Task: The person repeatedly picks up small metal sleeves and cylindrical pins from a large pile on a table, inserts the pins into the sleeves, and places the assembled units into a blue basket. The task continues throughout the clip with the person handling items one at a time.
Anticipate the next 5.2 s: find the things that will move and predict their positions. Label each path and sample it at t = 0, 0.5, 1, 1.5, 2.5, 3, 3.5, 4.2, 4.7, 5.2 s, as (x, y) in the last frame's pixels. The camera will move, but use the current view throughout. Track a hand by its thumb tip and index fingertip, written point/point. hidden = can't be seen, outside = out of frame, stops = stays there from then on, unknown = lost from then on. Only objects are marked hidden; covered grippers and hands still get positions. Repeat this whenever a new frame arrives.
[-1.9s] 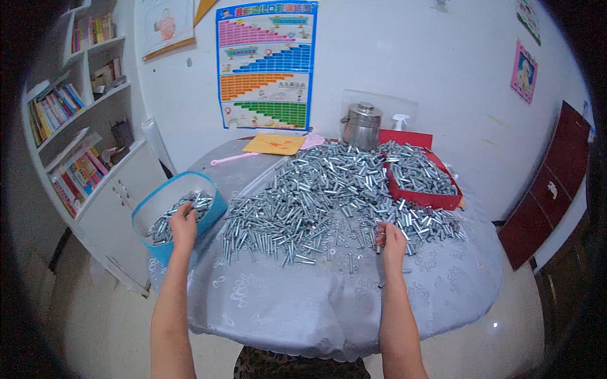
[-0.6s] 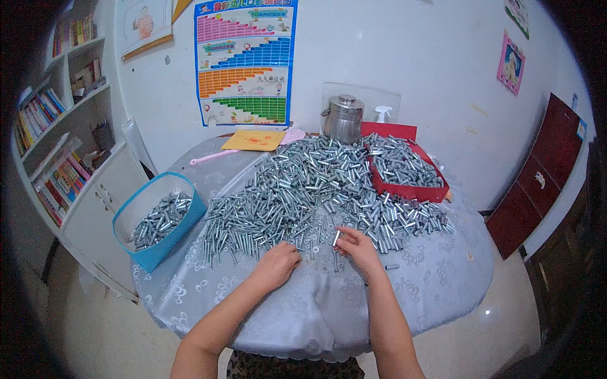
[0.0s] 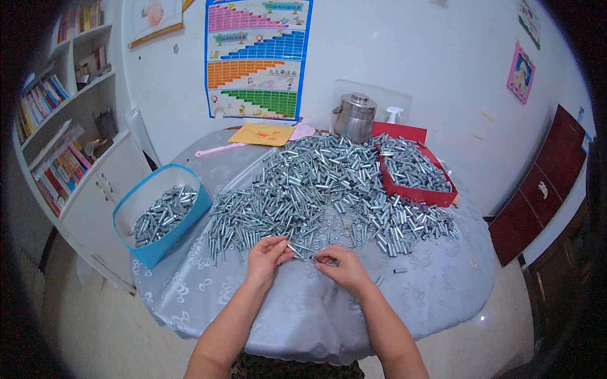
silver threaded pin: (296, 246) (307, 257) (299, 249) (298, 249) (302, 252) (304, 253) (302, 251) (305, 252) (293, 249) (299, 247)
silver metal sleeve: (317, 259) (315, 260) (302, 249) (301, 250) (306, 252) (307, 253) (305, 251) (308, 252) (295, 249) (301, 246)
small metal washer: hidden hidden hidden hidden (328, 252) (319, 252) (316, 250) (316, 250) hidden hidden
left hand: (284, 243)/(286, 239) (304, 258)/(303, 256) (292, 250)/(290, 248) (291, 249)/(289, 247) (295, 252)/(294, 250) (295, 252)/(294, 251) (294, 251)/(293, 251) (297, 254)/(296, 253) (288, 247)/(290, 245) (291, 249)/(291, 247)
right hand: (319, 266)/(318, 257) (315, 265)/(315, 255) (361, 235)/(360, 231) (333, 252)/(333, 246) (329, 253)/(331, 248) (321, 254)/(322, 248) (318, 254)/(321, 249) (319, 253)/(319, 244) (367, 230)/(367, 226) (352, 249)/(355, 243)

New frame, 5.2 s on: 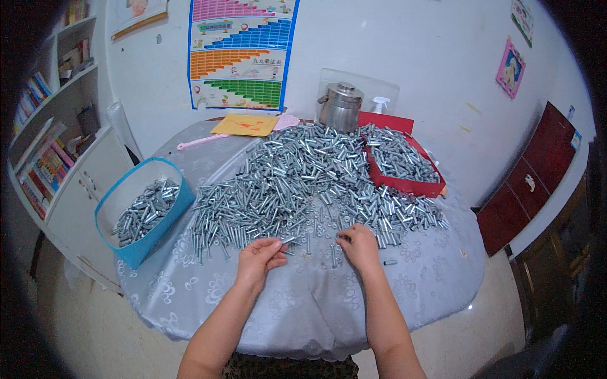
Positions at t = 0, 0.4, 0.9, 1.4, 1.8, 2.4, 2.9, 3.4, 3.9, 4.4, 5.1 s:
silver threaded pin: (285, 241) (288, 243) (291, 248) (294, 251) (288, 245) (272, 231) (152, 210) hidden hidden hidden hidden
silver metal sleeve: (287, 240) (291, 242) (294, 247) (297, 251) (291, 244) (275, 230) (154, 208) hidden hidden hidden hidden
small metal nut: (338, 237) (319, 236) (307, 246) (309, 251) (303, 242) (283, 228) hidden hidden hidden hidden hidden
silver threaded pin: hidden hidden hidden hidden hidden hidden (315, 248) (315, 243) (318, 241) (321, 239) (313, 236)
left hand: (277, 244)/(278, 241) (280, 245)/(281, 244) (283, 247)/(284, 248) (284, 248)/(286, 250) (278, 243)/(280, 246) (265, 234)/(265, 235) (159, 211)/(156, 205) (246, 240)/(246, 234) (267, 227)/(266, 224) (277, 211)/(279, 209) (282, 233)/(284, 224)
right hand: (340, 242)/(343, 235) (320, 243)/(321, 236) (310, 252)/(309, 242) (312, 248)/(312, 253) (315, 244)/(305, 247) (325, 235)/(315, 241) (313, 254)/(315, 248) (321, 251)/(323, 245) (326, 246)/(329, 243) (329, 243)/(330, 238) (323, 237)/(325, 231)

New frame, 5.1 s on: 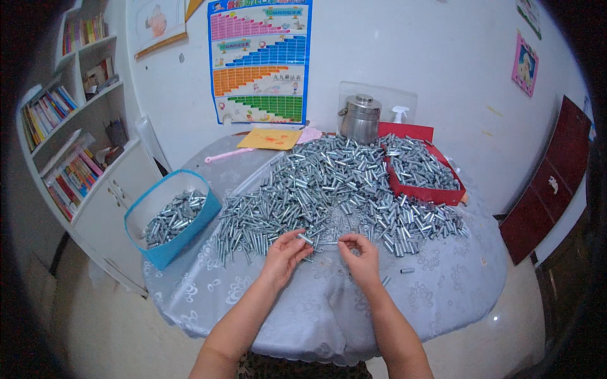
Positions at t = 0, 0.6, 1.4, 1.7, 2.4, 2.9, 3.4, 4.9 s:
silver threaded pin: (331, 244) (330, 248) (309, 245) stops
silver metal sleeve: (305, 239) (316, 249) (309, 243) (308, 243) (308, 243) (308, 244) (307, 246) (313, 246)
left hand: (301, 240)/(304, 232) (312, 250)/(311, 246) (309, 251)/(307, 235) (308, 251)/(307, 236) (307, 250)/(306, 237) (308, 249)/(306, 238) (308, 249)/(304, 241) (302, 249)/(306, 248)
right hand: (341, 245)/(342, 239) (336, 249)/(338, 243) (359, 249)/(361, 245) (359, 249)/(360, 244) (336, 248)/(335, 243) (338, 254)/(340, 248) (335, 256)/(339, 251) (343, 253)/(346, 247)

